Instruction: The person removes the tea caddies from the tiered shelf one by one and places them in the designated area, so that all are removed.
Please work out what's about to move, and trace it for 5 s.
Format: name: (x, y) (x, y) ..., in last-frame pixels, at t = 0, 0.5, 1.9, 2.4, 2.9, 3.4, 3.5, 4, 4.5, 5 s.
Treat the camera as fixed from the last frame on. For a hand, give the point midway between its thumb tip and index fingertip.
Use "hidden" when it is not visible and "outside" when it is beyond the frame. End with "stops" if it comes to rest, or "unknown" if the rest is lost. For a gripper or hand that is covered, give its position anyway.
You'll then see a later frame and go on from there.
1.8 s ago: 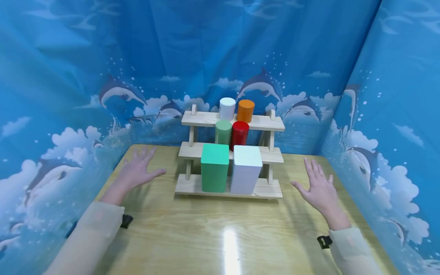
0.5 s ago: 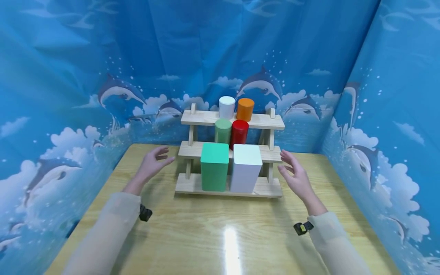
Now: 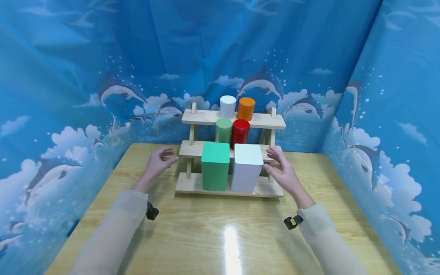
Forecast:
white rectangular tea caddy: (247, 168) (247, 168) (247, 168) (250, 173) (255, 177) (256, 183) (255, 185) (244, 192) (232, 196) (218, 198)
right hand: (266, 155) (258, 155) (254, 158) (258, 163) (266, 170) (268, 179) (266, 181) (254, 189) (240, 194) (226, 197)

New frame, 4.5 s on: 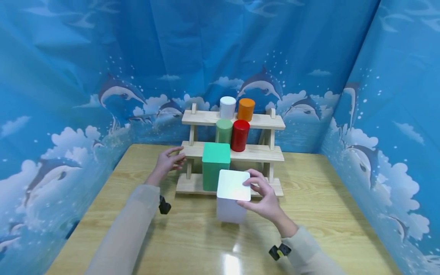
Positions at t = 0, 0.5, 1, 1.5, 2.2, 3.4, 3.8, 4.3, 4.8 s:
white rectangular tea caddy: (233, 196) (220, 198) (205, 198) (194, 199) (189, 199) stops
right hand: (241, 193) (228, 197) (213, 198) (202, 199) (196, 198) (201, 196) (211, 194) (225, 190) (237, 182)

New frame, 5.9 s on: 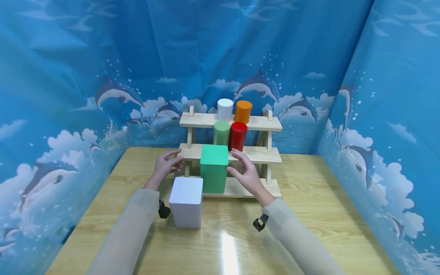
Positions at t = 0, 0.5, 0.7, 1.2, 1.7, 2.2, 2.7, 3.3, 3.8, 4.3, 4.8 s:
green rectangular tea caddy: (214, 169) (214, 169) (214, 168) (214, 168) (216, 171) (220, 174) (223, 178) (227, 183) (229, 188) (227, 194) (225, 200)
right hand: (229, 160) (223, 158) (220, 158) (218, 157) (221, 160) (225, 166) (229, 171) (233, 178) (235, 184) (233, 192) (231, 197)

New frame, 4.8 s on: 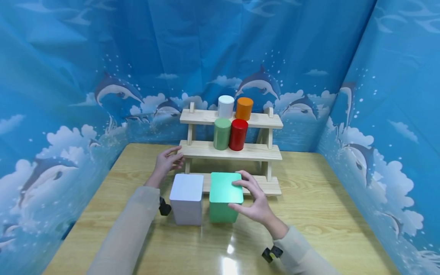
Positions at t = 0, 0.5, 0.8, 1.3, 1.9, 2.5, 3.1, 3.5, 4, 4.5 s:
right hand: (232, 195) (227, 195) (226, 195) (225, 194) (227, 196) (231, 195) (242, 186) (246, 179) (247, 171) (247, 159)

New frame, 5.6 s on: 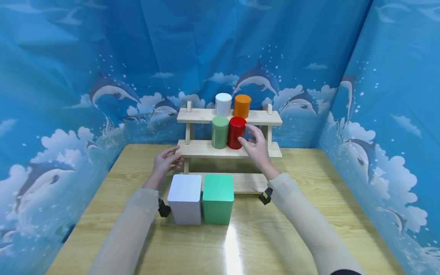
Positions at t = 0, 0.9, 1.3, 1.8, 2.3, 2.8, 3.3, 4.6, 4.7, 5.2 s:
red cylindrical tea caddy: (236, 133) (237, 133) (237, 133) (238, 136) (242, 140) (245, 144) (247, 149) (252, 169) (252, 171) (254, 183)
right hand: (242, 131) (236, 126) (236, 128) (239, 130) (243, 135) (247, 139) (249, 144) (256, 165) (257, 168) (260, 179)

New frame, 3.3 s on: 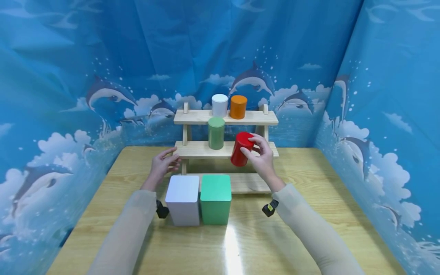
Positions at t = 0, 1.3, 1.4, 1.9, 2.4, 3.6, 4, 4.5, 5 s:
red cylindrical tea caddy: (243, 149) (248, 169) (249, 171) (251, 182) (248, 192) (241, 205) stops
right hand: (245, 144) (252, 165) (254, 167) (256, 178) (253, 188) (244, 205) (245, 205) (247, 200) (252, 191)

